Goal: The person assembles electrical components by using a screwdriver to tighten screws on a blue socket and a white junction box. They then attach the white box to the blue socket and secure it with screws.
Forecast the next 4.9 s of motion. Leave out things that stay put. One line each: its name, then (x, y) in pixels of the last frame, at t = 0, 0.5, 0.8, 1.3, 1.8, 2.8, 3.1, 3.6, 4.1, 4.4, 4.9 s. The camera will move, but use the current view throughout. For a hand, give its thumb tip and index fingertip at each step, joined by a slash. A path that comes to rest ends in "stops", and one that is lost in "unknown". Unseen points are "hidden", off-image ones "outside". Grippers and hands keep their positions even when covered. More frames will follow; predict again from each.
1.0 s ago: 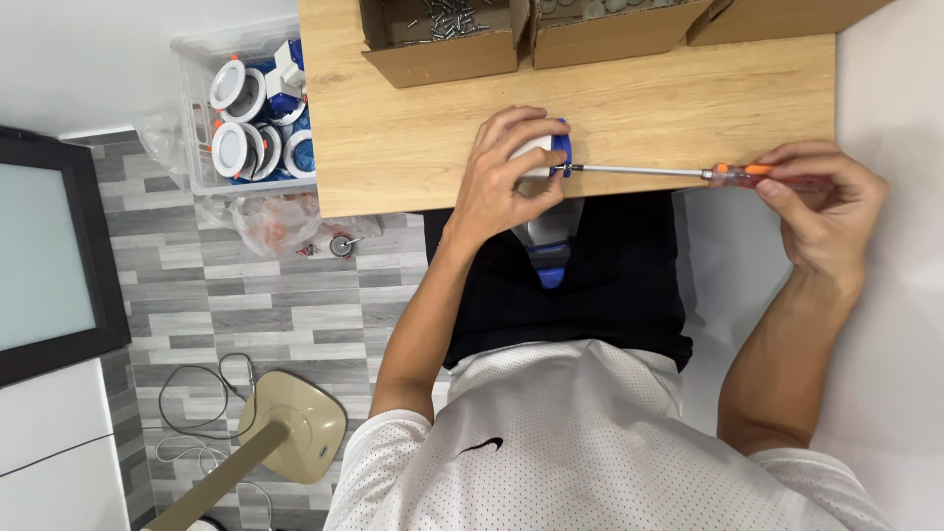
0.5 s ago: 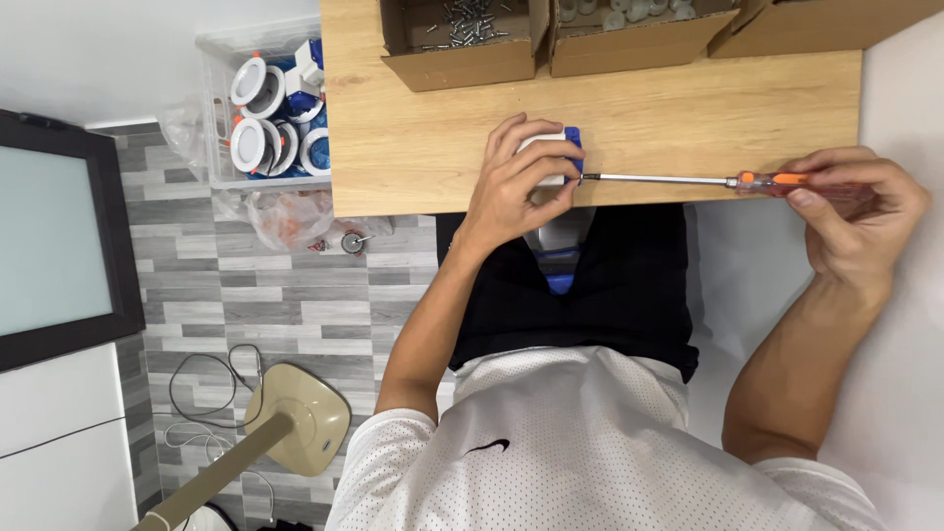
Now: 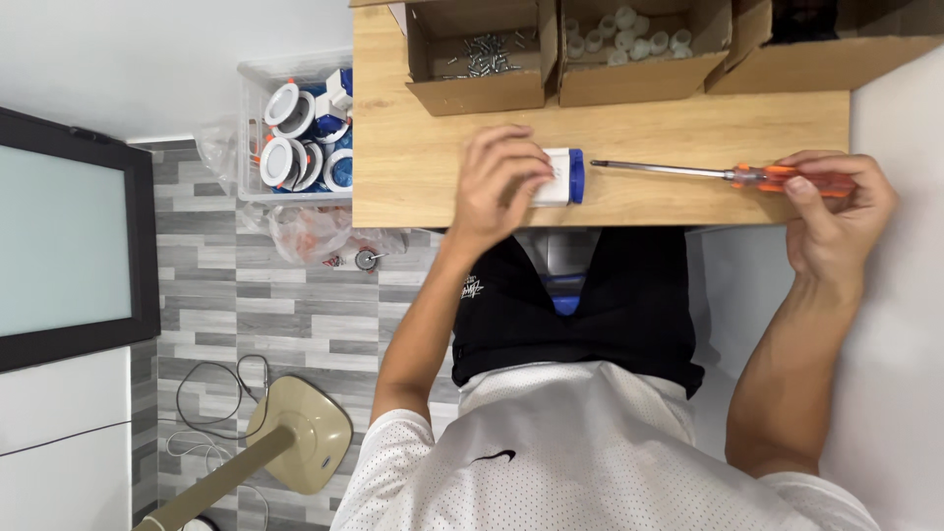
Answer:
orange-handled screwdriver: (730, 174) (698, 154) (685, 158) (672, 157) stops
blue socket with black core: (577, 176) (577, 176) (577, 176) (577, 176) (579, 183) (538, 161) (527, 165) (505, 209) (534, 259) (537, 255) (563, 262)
black rubber gasket: hidden hidden hidden hidden hidden hidden hidden (506, 214) (533, 262) (538, 257) (570, 264)
left hand: (552, 181)/(549, 178) (490, 56)/(482, 63) (494, 47)/(476, 49) (586, 161)/(574, 112) (609, 206)/(582, 167) (587, 197)/(564, 139) (579, 218)/(548, 140) (441, 182)/(537, 197) (488, 237)/(560, 236) (496, 245)/(550, 233) (547, 271)/(571, 260)
right hand: (793, 181)/(811, 179) (741, 172)/(762, 162) (720, 179)/(745, 171) (711, 175)/(732, 169) (711, 173)/(730, 169) (709, 176)/(730, 171) (710, 177)/(729, 172) (734, 170)/(750, 163) (554, 259)/(555, 238) (553, 242)/(543, 225) (584, 258)/(583, 261)

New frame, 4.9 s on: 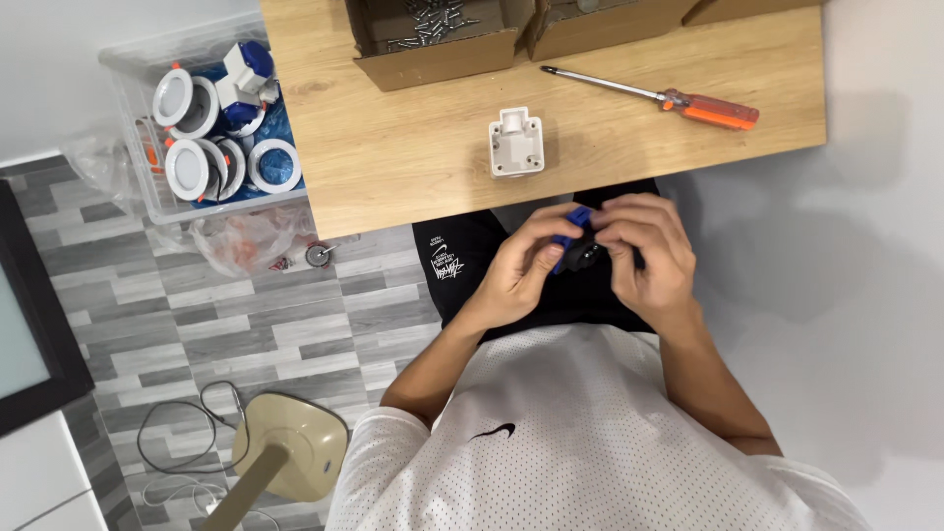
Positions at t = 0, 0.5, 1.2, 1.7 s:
blue socket with black core: (575, 240) (461, 193) (552, 170) (540, 181)
black rubber gasket: (588, 243) (763, 176) hidden hidden
left hand: (557, 253)/(581, 236) (435, 226)/(430, 200) (545, 201)/(546, 142) (512, 218)/(512, 171)
right hand: (605, 236)/(600, 237) (789, 177)/(778, 191) outside (656, 99)/(667, 79)

